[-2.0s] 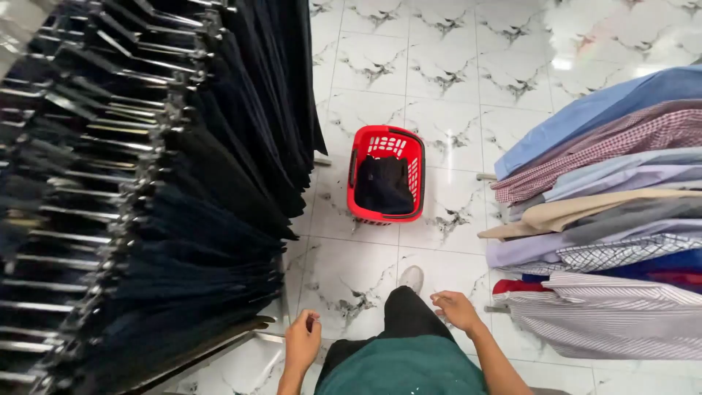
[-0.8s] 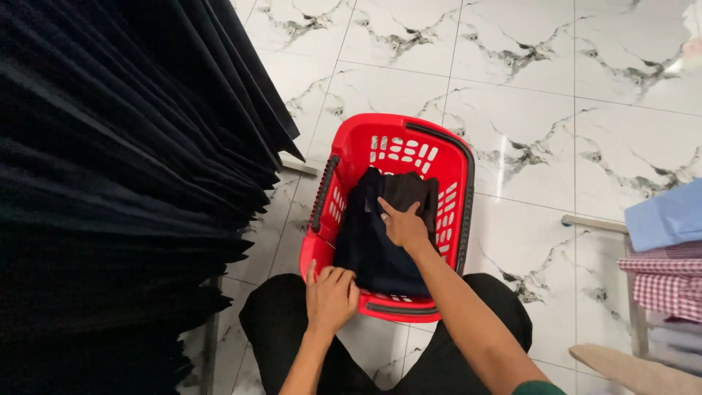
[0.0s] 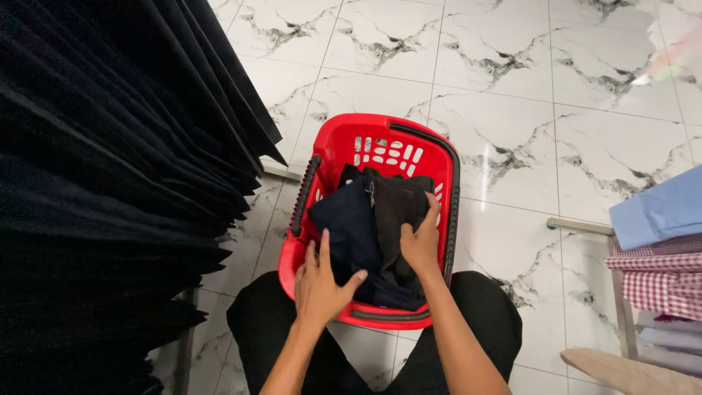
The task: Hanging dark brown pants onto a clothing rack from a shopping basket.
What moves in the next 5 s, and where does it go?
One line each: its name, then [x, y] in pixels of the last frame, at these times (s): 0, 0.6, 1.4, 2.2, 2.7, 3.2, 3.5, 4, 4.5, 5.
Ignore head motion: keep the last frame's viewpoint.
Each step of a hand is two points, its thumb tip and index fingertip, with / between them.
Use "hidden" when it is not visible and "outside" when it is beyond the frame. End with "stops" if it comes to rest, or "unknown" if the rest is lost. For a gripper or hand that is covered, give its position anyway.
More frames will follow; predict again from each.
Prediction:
dark brown pants: [399, 217] [441, 205] hidden hidden hidden hidden hidden hidden hidden hidden
navy blue garment: [349, 228] [356, 219] [363, 283] stops
left hand: [363, 272]/[324, 231] [356, 238]/[351, 207] outside unknown
right hand: [409, 225]/[423, 195] [474, 205]/[506, 175] unknown

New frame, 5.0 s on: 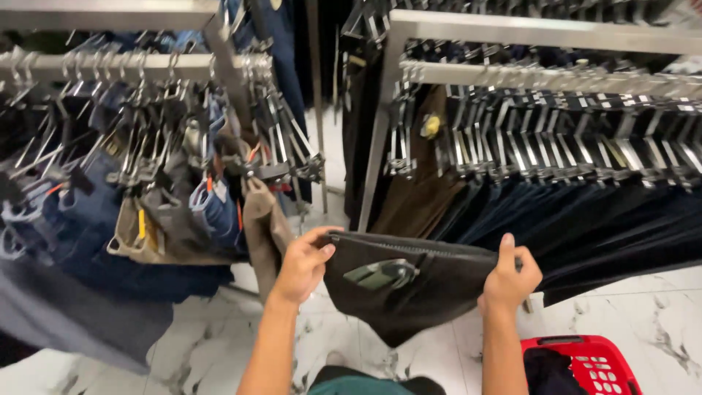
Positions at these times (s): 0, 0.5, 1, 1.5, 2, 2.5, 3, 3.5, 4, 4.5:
dark brown pants: [404, 285] [382, 254] [403, 249] [401, 255] [411, 270] [417, 267] [416, 261] [417, 261] [394, 269] [421, 260]
left hand: [337, 245]/[341, 229] [302, 233]/[304, 224] [303, 218]/[303, 212] [299, 237]/[292, 232] [279, 238]/[308, 260] [349, 249]/[331, 244] [341, 267]/[337, 246] [426, 242]/[387, 236] [437, 243]/[417, 205] [426, 225]/[421, 222]
right hand: [512, 236]/[501, 266] [476, 208]/[472, 223] [466, 237]/[487, 227] [465, 224]/[471, 214] [469, 195]/[465, 197] [470, 193]/[493, 220] [453, 198]/[472, 221] [454, 198]/[472, 224] [439, 185]/[452, 212] [431, 219]/[433, 205]

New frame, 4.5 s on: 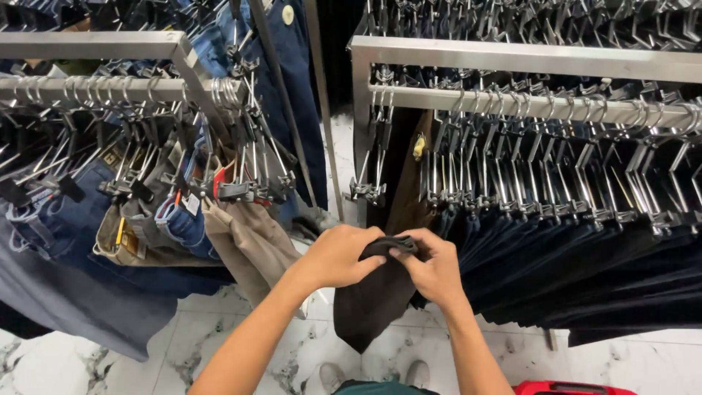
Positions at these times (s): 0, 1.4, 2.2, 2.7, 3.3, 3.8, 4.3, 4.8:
dark brown pants: [373, 294] [428, 291] [434, 288] [424, 295] [409, 304] [412, 312] [410, 325] [409, 324]
metal clip hanger with black clips: [380, 154] [400, 157] [407, 154] [384, 180] [386, 179] [385, 195] [414, 186] [391, 194]
left hand: [380, 258]/[378, 253] [417, 202]/[418, 179] [433, 205]/[430, 186] [401, 207]/[399, 186] [398, 212]/[400, 186] [399, 248]/[406, 215] [399, 264]/[416, 258] [387, 259]/[400, 249]
right hand: [392, 252]/[393, 237] [440, 263]/[440, 260] [449, 264]/[447, 261] [443, 269]/[441, 262] [429, 276]/[427, 269] [427, 283]/[426, 278] [425, 288]/[425, 282] [423, 289]/[421, 284]

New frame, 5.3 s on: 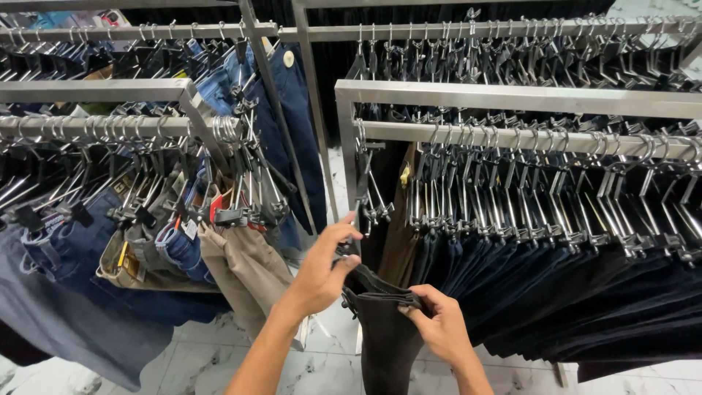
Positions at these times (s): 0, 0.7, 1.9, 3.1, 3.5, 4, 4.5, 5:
dark brown pants: [386, 335] [371, 324] [311, 321] [321, 282] [330, 315] [342, 358] [404, 345] [441, 352]
metal clip hanger with black clips: [360, 197] [343, 199] [290, 188] [306, 203] [284, 238] [330, 288] [380, 326] [358, 336]
left hand: [355, 254]/[361, 240] [309, 261]/[319, 249] [250, 268]/[255, 248] [299, 281]/[308, 272] [316, 275]/[310, 244] [342, 297]/[344, 271] [400, 331]/[398, 301] [422, 330]/[419, 321]
right hand: [401, 306]/[399, 301] [385, 301]/[384, 297] [333, 295]/[332, 291] [339, 241]/[338, 239] [357, 282]/[351, 268] [361, 324]/[361, 312] [416, 346]/[408, 325] [457, 350]/[436, 347]

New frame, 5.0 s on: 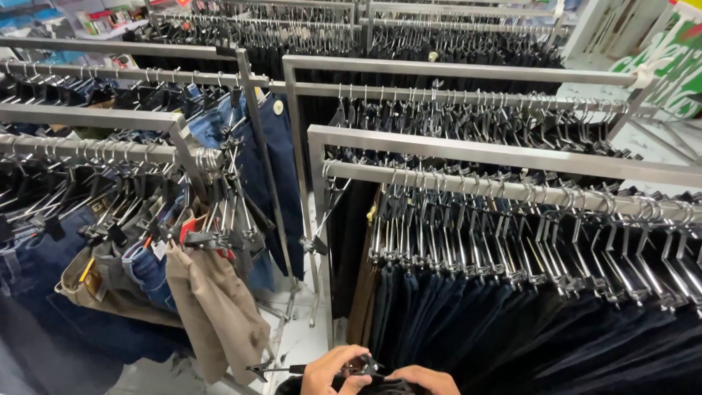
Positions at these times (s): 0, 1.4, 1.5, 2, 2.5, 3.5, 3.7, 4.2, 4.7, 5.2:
dark brown pants: [386, 387] [335, 359] [328, 356] [309, 345] [319, 325] [338, 354] [335, 360] [349, 372] [351, 389] [343, 380]
metal clip hanger with black clips: [307, 369] [265, 314] [264, 307] [280, 277] [292, 267] [290, 297] [286, 300] [293, 314] [318, 310] [298, 307]
left hand: [369, 364]/[368, 356] [327, 309]/[330, 299] [323, 302]/[325, 293] [317, 275]/[315, 262] [315, 270]/[316, 259] [342, 304]/[349, 269] [343, 307]/[351, 263] [345, 309]/[353, 279] [358, 308]/[356, 294] [352, 304]/[351, 281]
right hand: [400, 385]/[383, 383] [346, 320]/[343, 304] [340, 314]/[337, 300] [334, 285]/[332, 271] [327, 279]/[327, 267] [354, 304]/[354, 282] [363, 310]/[359, 295] [367, 322]/[364, 312] [373, 314]/[372, 303] [351, 309]/[356, 282]

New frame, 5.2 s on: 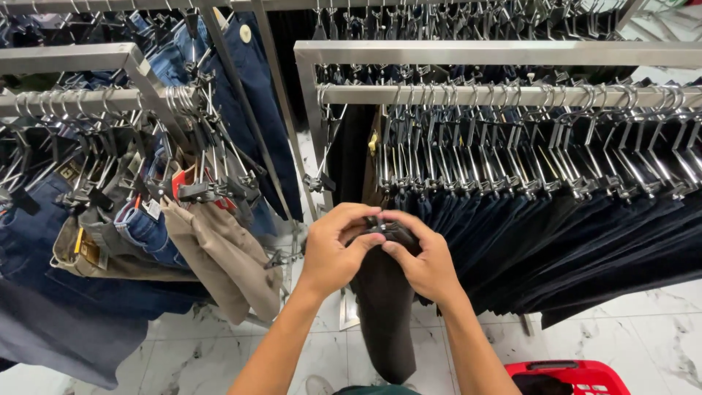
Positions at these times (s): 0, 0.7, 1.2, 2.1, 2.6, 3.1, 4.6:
dark brown pants: [385, 305] [394, 272] [394, 275] [405, 276] [370, 291] [359, 281] [375, 284]
metal clip hanger with black clips: [327, 244] [363, 232] [400, 227] [423, 237] [388, 240] [383, 229] [423, 234]
left hand: [384, 233]/[379, 210] [344, 225]/[336, 207] [327, 236]/[325, 219] [348, 249]/[345, 222] [336, 249]/[338, 227] [319, 245]/[318, 224] [359, 243]/[350, 248]
right hand: [381, 239]/[382, 211] [449, 225]/[450, 210] [500, 237]/[493, 226] [505, 245]/[504, 232] [373, 229]/[359, 242] [369, 232]/[367, 209] [354, 230]/[350, 192]

